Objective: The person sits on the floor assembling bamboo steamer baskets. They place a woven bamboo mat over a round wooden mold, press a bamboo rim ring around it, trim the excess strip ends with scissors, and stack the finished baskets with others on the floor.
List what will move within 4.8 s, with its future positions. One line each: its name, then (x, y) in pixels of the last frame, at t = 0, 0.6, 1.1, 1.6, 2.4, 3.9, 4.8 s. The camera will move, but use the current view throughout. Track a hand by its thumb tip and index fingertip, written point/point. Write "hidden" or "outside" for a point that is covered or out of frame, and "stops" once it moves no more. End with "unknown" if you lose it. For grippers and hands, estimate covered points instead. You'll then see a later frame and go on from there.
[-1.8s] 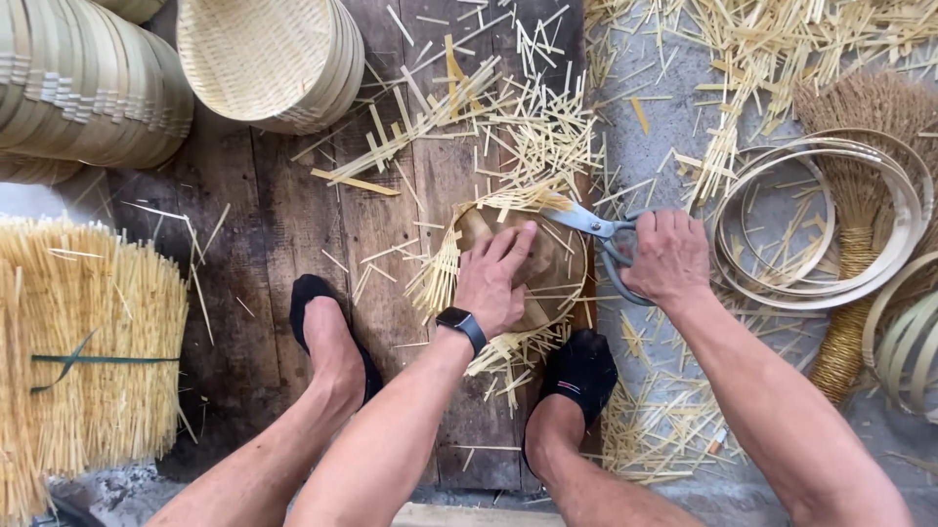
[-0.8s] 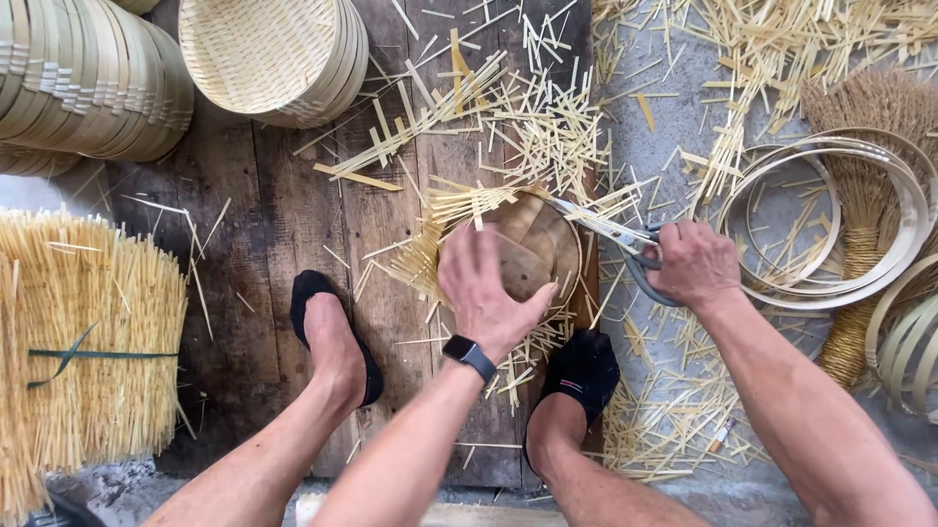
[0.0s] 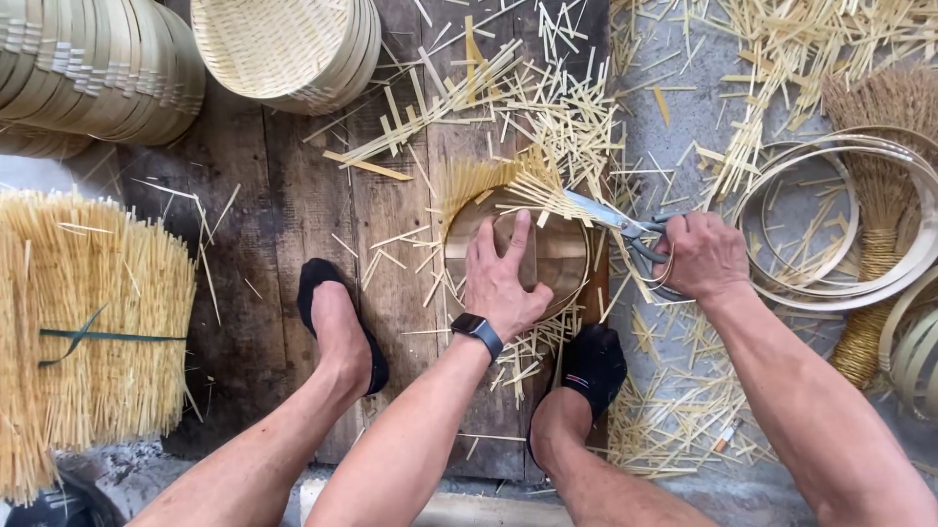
large metal scissors: (630, 228) (603, 218) (618, 221) (621, 222) (700, 192) (679, 174) (679, 174)
round wooden mold: (517, 255) (518, 257) (518, 258) (518, 258) (517, 264) (555, 272) (558, 252)
shallow woven bamboo basket: (517, 255) (518, 257) (518, 258) (518, 258) (517, 264) (552, 270) (558, 253)
left hand: (538, 286)/(524, 207) (524, 293)/(551, 216) (514, 289)/(542, 219) (524, 288)/(558, 235) (519, 299)/(557, 257) (573, 223)/(556, 199) (505, 282)/(511, 276)
right hand: (662, 241)/(679, 242) (631, 234)/(657, 227) (658, 232)/(672, 229) (648, 232)/(669, 228) (686, 213)/(707, 226) (613, 233)/(617, 232) (612, 292)/(601, 287)

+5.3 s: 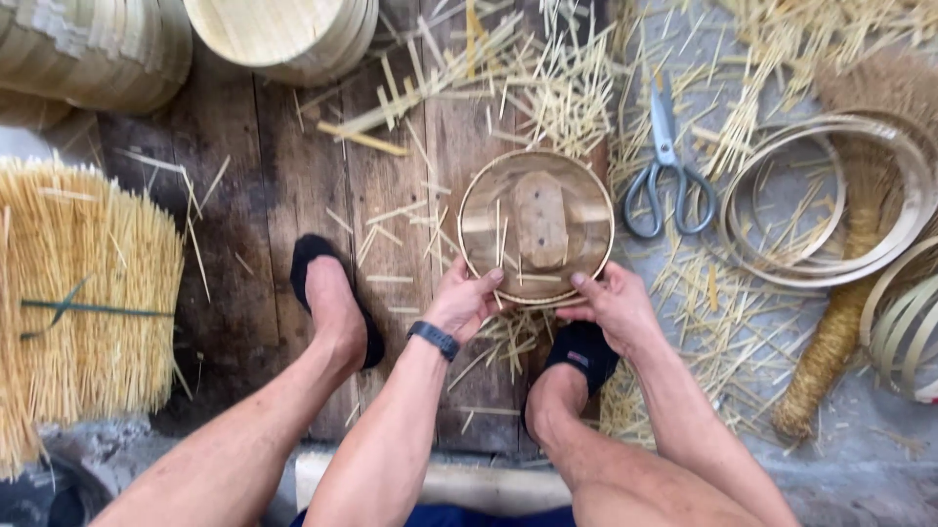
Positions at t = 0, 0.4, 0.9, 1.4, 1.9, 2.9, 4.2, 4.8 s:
round wooden mold: (536, 227) (536, 221) (534, 240) (641, 226) (586, 263) (477, 239) (149, 180) (149, 180)
shallow woven bamboo basket: (536, 228) (536, 221) (525, 217) (462, 196) (462, 195) outside outside hidden
short stack of bamboo baskets: (281, 26) (281, 26) (281, 26) (281, 26) (281, 26) outside outside outside
left hand: (500, 272)/(491, 248) (490, 262)/(491, 251) (476, 217)/(486, 197) (382, 202)/(415, 197) (401, 270)/(443, 245) (257, 44)/(279, 39) outside outside
right hand: (575, 275)/(569, 265) (586, 256)/(608, 242) (527, 255)/(570, 222) (687, 238)/(658, 210) (626, 261)/(642, 231) (589, 266)/(596, 208) unknown

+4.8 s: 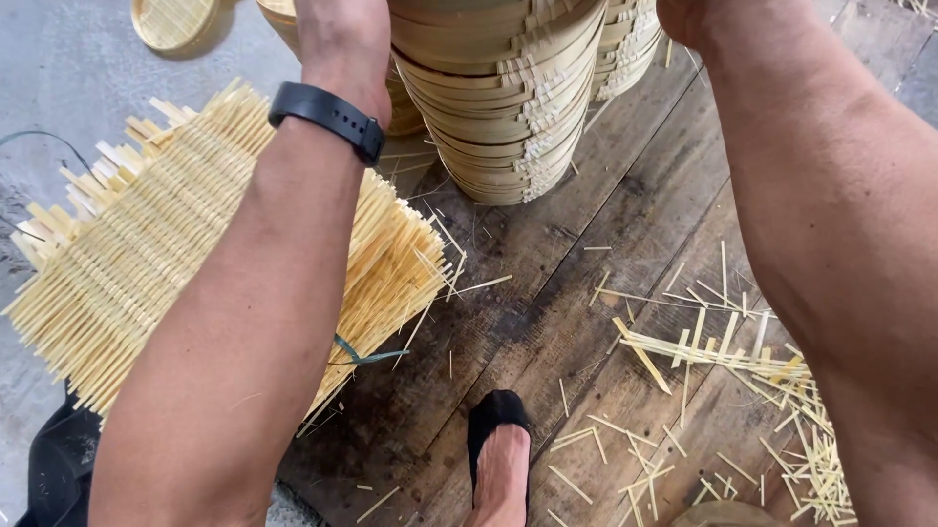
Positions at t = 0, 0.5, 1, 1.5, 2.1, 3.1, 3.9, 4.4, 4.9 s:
round wooden mold: (725, 518) (725, 518) outside outside outside outside hidden hidden hidden
woven bamboo mat: (169, 249) (169, 249) (169, 249) (169, 249) (255, 181) (336, 243) outside outside outside
left hand: outside (429, 30)/(430, 65) outside (706, 491)/(689, 443) (356, 290)/(300, 216) (393, 359)/(371, 291) outside (707, 507)/(680, 458) outside

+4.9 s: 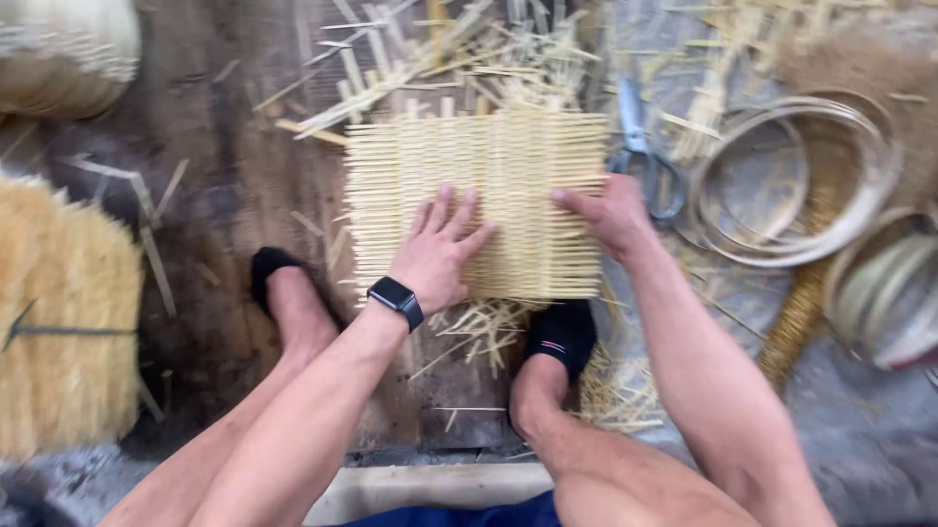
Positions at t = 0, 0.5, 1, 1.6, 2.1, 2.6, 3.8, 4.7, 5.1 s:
bamboo rim ring: (791, 183) (796, 204) (820, 211) (829, 202) (873, 231) (576, 199) (462, 221) (466, 224) (465, 214)
thin bamboo rim ring: hidden (794, 200) (814, 214) (843, 225) (825, 215) (806, 204) stops
left hand: (456, 277)/(469, 206) (477, 297)/(504, 232) (473, 295)/(503, 230) (476, 299)/(499, 230) (532, 236)/(516, 175) (431, 176)/(453, 181) (400, 213)/(394, 206) (408, 219)/(399, 212) (404, 215)/(395, 206)
right hand: (554, 199)/(558, 184) (742, 280)/(747, 265) (781, 300)/(790, 301) (801, 304)/(799, 307) outside/(928, 231) (770, 131)/(692, 164) (549, 198)/(554, 183) (553, 195)/(559, 182) (557, 193)/(563, 180)

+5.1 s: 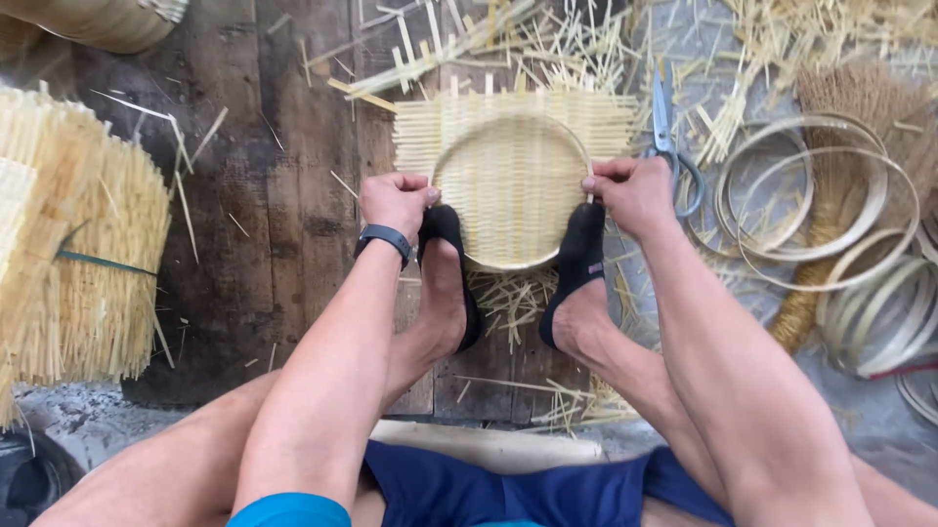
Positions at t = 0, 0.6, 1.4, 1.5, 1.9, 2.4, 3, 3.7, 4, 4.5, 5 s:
large metal scissors: (664, 142) (664, 142) (664, 142) (664, 142) (664, 142) (664, 142) (650, 208) (603, 183) (613, 180) (613, 179) (626, 177)
round wooden mold: hidden hidden hidden hidden hidden (513, 184) (519, 193) (531, 195) (533, 194) (535, 201) (544, 186)
woven bamboo mat: (513, 179) (528, 165) (512, 192) (520, 180) (510, 171) (514, 187) (524, 193) (533, 198) (536, 197) (536, 204) (543, 187)
bamboo rim ring: (511, 190) (518, 176) (511, 195) (519, 181) (509, 171) (512, 187) (519, 194) (531, 196) (533, 195) (535, 202) (544, 187)
left hand: (435, 192)/(426, 181) (498, 111)/(501, 105) (499, 98)/(487, 124) (501, 99)/(490, 121) (523, 148)/(494, 112) (516, 256)/(497, 210) (532, 204)/(549, 142) (567, 218)/(543, 166) (559, 228)/(552, 175) (545, 249)/(565, 196) (567, 220)/(530, 136)
right hand: (590, 183)/(595, 172) (476, 249)/(470, 203) (553, 115)/(556, 135) (565, 111)/(564, 142) (701, 100)/(681, 102) (649, 212)/(658, 198) (626, 235)/(635, 231) (619, 205)/(651, 191) (631, 191)/(665, 186) (645, 186)/(665, 193) (657, 183)/(673, 193)

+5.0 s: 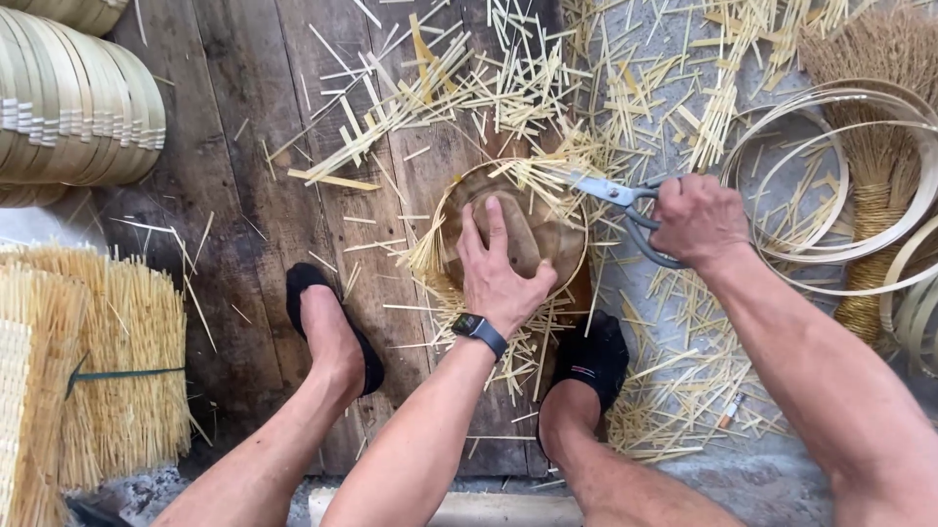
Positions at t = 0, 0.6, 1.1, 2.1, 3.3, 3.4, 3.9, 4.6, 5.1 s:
large metal scissors: (623, 196) (599, 203) (612, 201) (605, 198) (588, 200) (598, 201) (596, 203) (602, 208) (669, 182)
round wooden mold: (511, 237) (510, 243) (506, 243) (501, 241) (499, 246) (490, 244) (494, 244) (497, 251) (507, 254)
bamboo rim ring: (511, 239) (510, 243) (506, 243) (501, 241) (499, 246) (490, 244) (494, 244) (497, 251) (507, 254)
left hand: (545, 266)/(485, 192) (532, 278)/(519, 193) (507, 283)/(543, 214) (545, 282)/(533, 234) (529, 282)/(528, 252) (521, 279)/(500, 216) (507, 275)/(504, 195) (494, 277)/(524, 212) (527, 245)/(452, 207)
right hand: (656, 201)/(678, 209) (621, 211)/(657, 203) (649, 209)/(667, 210) (624, 215)/(659, 201) (627, 211)/(645, 207) (636, 210)/(650, 209) (621, 213)/(650, 205) (639, 226)/(648, 223) (653, 227)/(705, 215)

